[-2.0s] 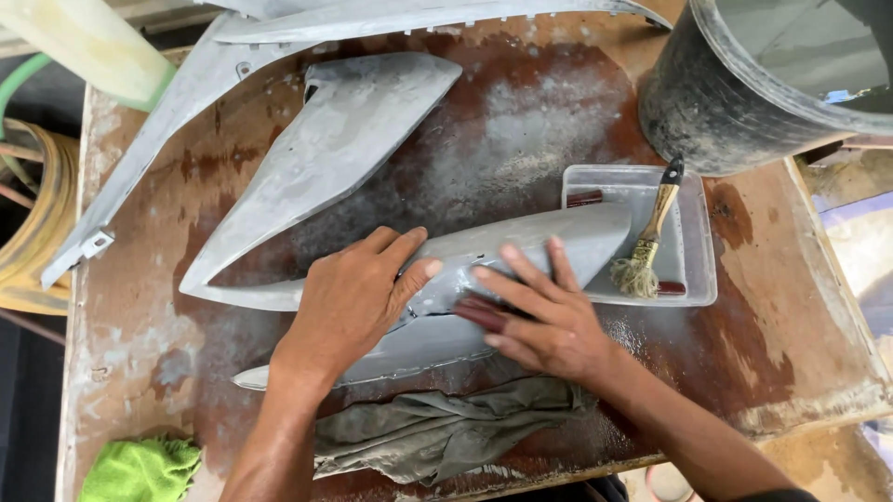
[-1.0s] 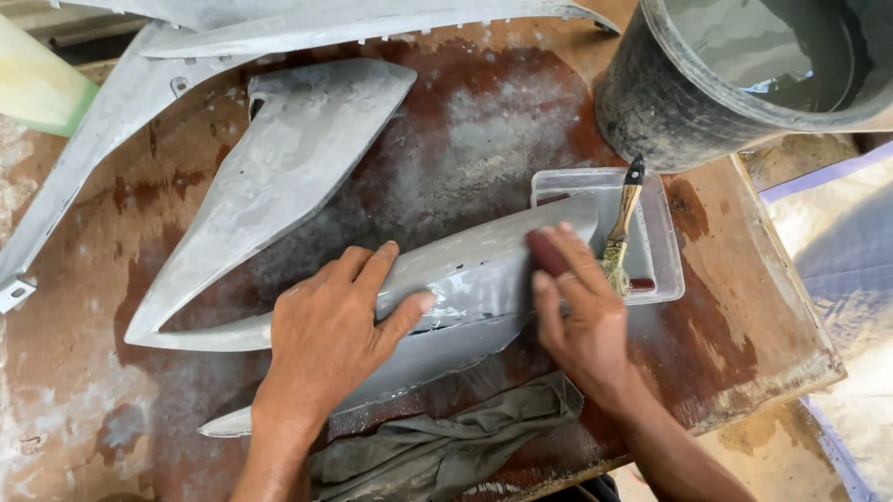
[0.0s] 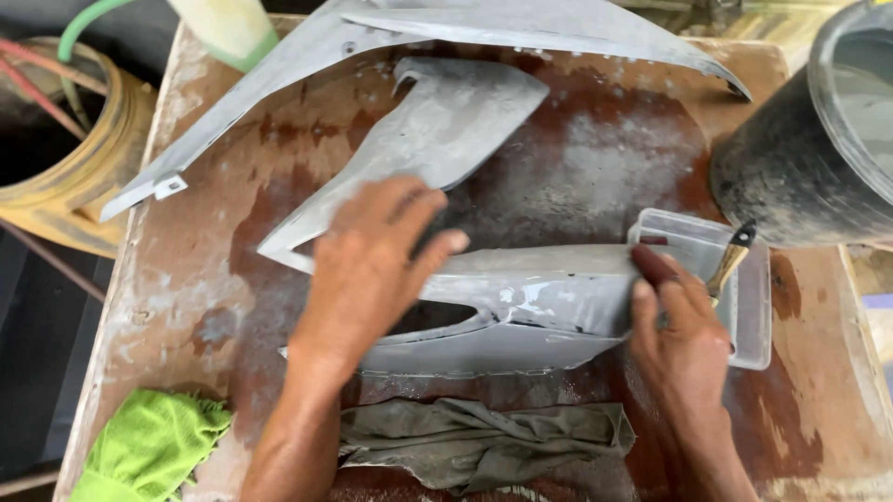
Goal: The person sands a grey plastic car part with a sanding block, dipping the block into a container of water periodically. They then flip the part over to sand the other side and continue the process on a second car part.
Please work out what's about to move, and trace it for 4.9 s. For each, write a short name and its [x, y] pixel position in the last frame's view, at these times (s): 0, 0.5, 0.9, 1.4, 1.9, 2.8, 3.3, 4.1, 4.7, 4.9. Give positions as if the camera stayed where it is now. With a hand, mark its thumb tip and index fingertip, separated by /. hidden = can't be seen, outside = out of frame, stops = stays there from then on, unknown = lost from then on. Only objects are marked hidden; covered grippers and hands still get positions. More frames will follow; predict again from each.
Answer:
grey V-shaped plastic fairing panel: [516, 276] [477, 277] [525, 284] [468, 288] [404, 293] [410, 288] [480, 279] [512, 288] [519, 287] [516, 273]
dark red sanding block: [652, 265] [554, 256] [403, 269] [336, 276] [412, 315] [440, 300] [533, 319] [586, 341] [584, 346] [509, 335]
left hand: [461, 238]/[438, 204] [334, 215]/[300, 193] [341, 214]/[321, 210] [330, 212]/[324, 220] [310, 208]/[305, 247] [311, 202]/[309, 235] [423, 255]/[429, 213] [498, 300]/[487, 254] [492, 292]/[485, 255] [489, 286]/[484, 254]
right hand: [644, 288]/[645, 281] [554, 279]/[549, 277] [404, 296]/[400, 266] [339, 299]/[343, 284] [434, 324]/[422, 317] [447, 326]/[452, 323] [529, 337]/[526, 343] [585, 353]/[581, 343] [578, 351]/[574, 347] [517, 348]/[496, 323]

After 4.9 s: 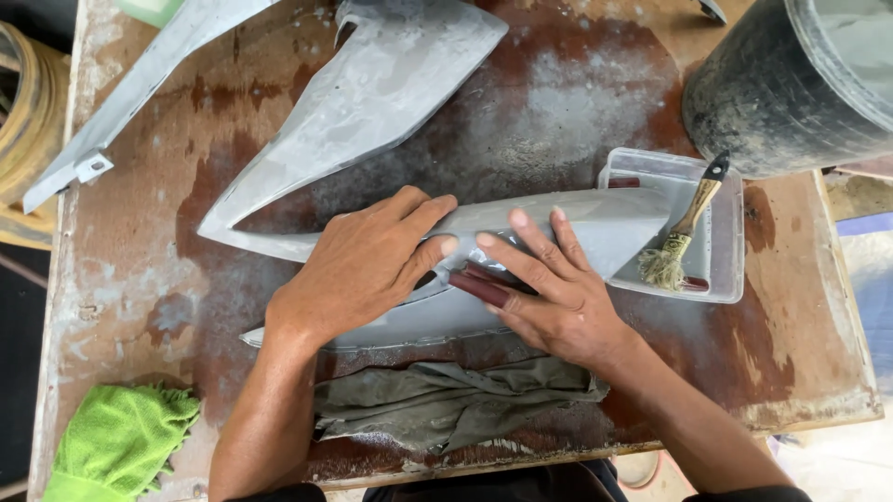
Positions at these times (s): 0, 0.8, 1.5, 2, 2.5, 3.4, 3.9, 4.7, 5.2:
grey V-shaped plastic fairing panel: [477, 223] [500, 232] [520, 223] [522, 225] [540, 225] [540, 225] [539, 228] [544, 224] [545, 223]
dark red sanding block: [481, 289] [582, 285] [618, 277] [637, 248] [648, 243] [604, 280] [608, 278] [651, 236] [651, 234]
left hand: [449, 240]/[445, 206] [459, 253]/[453, 201] [488, 249]/[457, 198] [482, 258]/[470, 197] [506, 262]/[494, 199] [520, 260]/[497, 198] [520, 256]/[495, 201] [524, 246]/[498, 198] [524, 242]/[502, 193]
right hand: [492, 301]/[466, 278] [577, 291]/[569, 280] [610, 288]/[611, 262] [622, 267]/[629, 235] [635, 264]/[629, 265] [594, 301]/[595, 285] [599, 298]/[597, 297] [637, 253]/[629, 258] [632, 254]/[633, 244]

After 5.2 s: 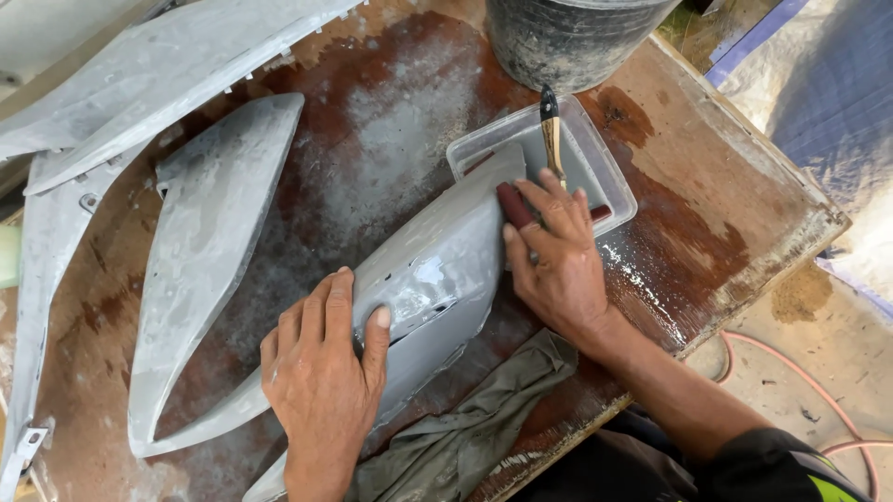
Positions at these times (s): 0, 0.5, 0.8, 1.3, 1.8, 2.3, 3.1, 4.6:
grey V-shaped plastic fairing panel: [384, 283] [384, 284] [384, 285] [381, 284] [377, 290] [345, 322] [342, 337] [289, 422]
dark red sanding block: [515, 206] [518, 193] [459, 240] [444, 215] [432, 213] [500, 155] [385, 231] [319, 204]
left hand: [384, 305]/[343, 274] [386, 305]/[341, 275] [385, 309]/[342, 276] [384, 308]/[338, 277] [387, 311]/[341, 278] [312, 366]/[274, 336] [319, 414]/[300, 396] [180, 470]/[205, 487]
right hand: [510, 234]/[508, 223] [514, 214]/[513, 212] [459, 262]/[468, 279] [448, 233]/[461, 261] [446, 230]/[435, 224] [510, 168]/[513, 165] [396, 238]/[425, 242] [342, 250]/[342, 220]

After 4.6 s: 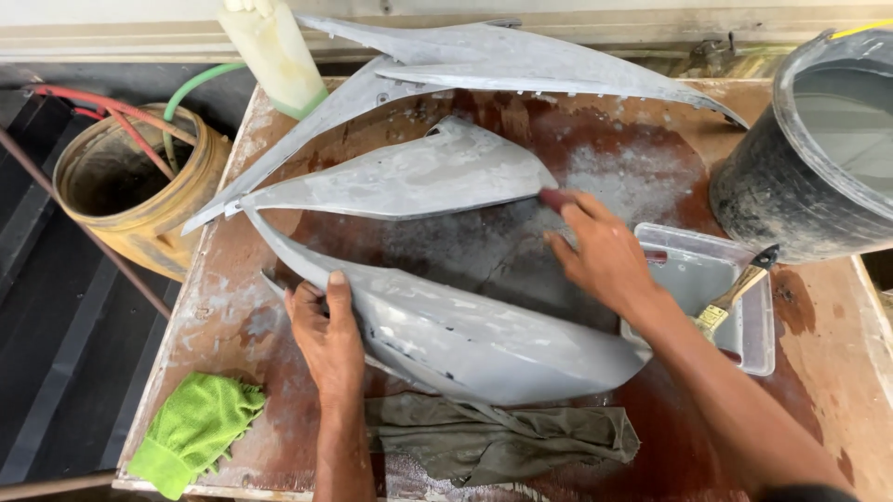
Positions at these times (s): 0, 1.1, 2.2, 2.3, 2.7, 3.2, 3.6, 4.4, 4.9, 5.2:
grey V-shaped plastic fairing panel: [412, 314] [365, 299] [373, 285] [374, 280] [381, 268] [385, 283] [388, 294] [379, 264] [369, 267] [369, 267]
dark red sanding block: [557, 201] [546, 244] [553, 253] [554, 257] [556, 257] [560, 266] [553, 261] [558, 256] [672, 283] [675, 296]
left hand: [341, 279]/[335, 304] [321, 199]/[317, 240] [357, 188]/[348, 217] [363, 178]/[352, 204] [375, 174]/[356, 165] [412, 178]/[402, 143] [426, 164]/[399, 145] [502, 220]/[477, 178] [645, 336]/[643, 323] [652, 328]/[644, 316]
right hand: [543, 238]/[559, 221] [533, 279]/[547, 252] [541, 289]/[552, 258] [541, 294]/[553, 260] [546, 298]/[551, 245] [552, 308]/[554, 256] [540, 303]/[546, 253] [554, 276]/[556, 262] [673, 297]/[674, 289] [677, 312]/[675, 298]

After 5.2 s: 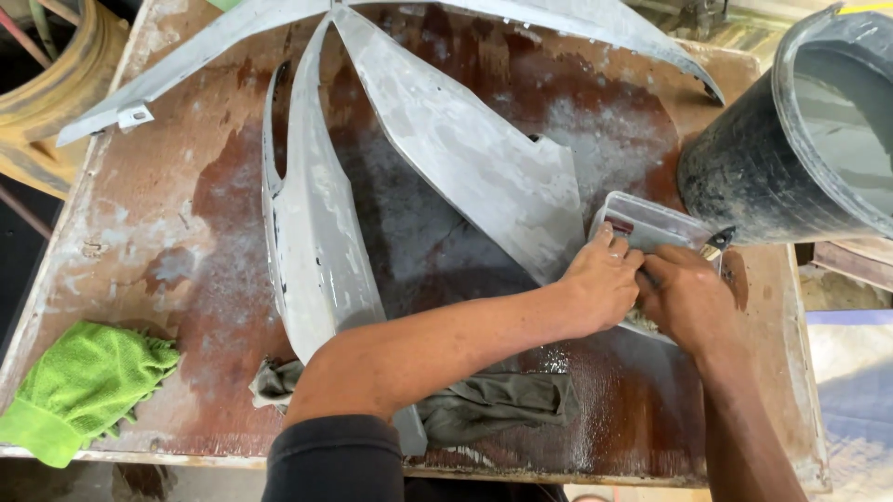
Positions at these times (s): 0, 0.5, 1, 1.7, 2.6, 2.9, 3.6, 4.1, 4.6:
grey V-shaped plastic fairing panel: [321, 223] [321, 223] [339, 244] [336, 243] [363, 228] stops
dark red sanding block: [645, 265] [614, 236] [416, 165] [451, 202] [487, 244] [555, 308] [482, 254] [499, 266] [472, 231]
left hand: [618, 295]/[610, 282] [438, 89]/[427, 61] [400, 86]/[379, 90] [411, 93]/[388, 85] [426, 94]/[418, 75] [421, 101]/[418, 85] [415, 98]/[405, 97] stops
right hand: [644, 281]/[645, 267] [608, 256]/[626, 266] [430, 168]/[440, 172] [483, 182]/[446, 193] [523, 249]/[506, 246] [591, 321]/[571, 308] [522, 255]/[497, 256] [544, 267]/[529, 274] [511, 220]/[476, 229]

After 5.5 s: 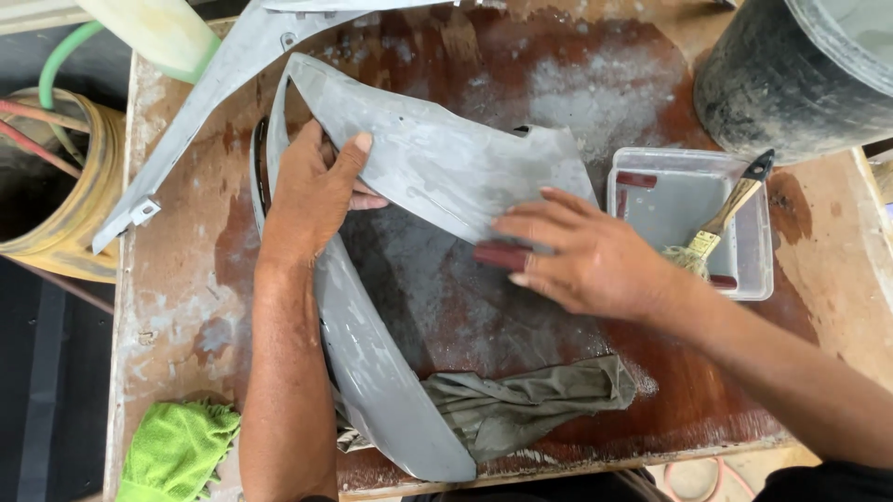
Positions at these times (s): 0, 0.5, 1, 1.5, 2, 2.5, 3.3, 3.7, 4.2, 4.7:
grey V-shaped plastic fairing panel: [342, 290] [347, 293] [346, 292] [351, 295] [350, 291] [345, 296] [362, 321] stops
dark red sanding block: [502, 257] [417, 212] [455, 223] [495, 254] [545, 279] [531, 276] [557, 292] [551, 285] [556, 291] [537, 289]
left hand: [363, 139]/[364, 131] [366, 143]/[353, 122] [363, 139]/[350, 120] [367, 138]/[352, 119] [367, 138]/[353, 115] [367, 139]/[350, 122] [404, 201]/[368, 172] stops
right hand: [515, 281]/[492, 260] [428, 231]/[418, 212] [463, 239]/[452, 222] [501, 271]/[486, 249] [544, 293]/[536, 272] [533, 291]/[518, 267] [563, 308]/[549, 287] [557, 297]/[541, 277] [564, 304]/[546, 280] [545, 302]/[527, 279]

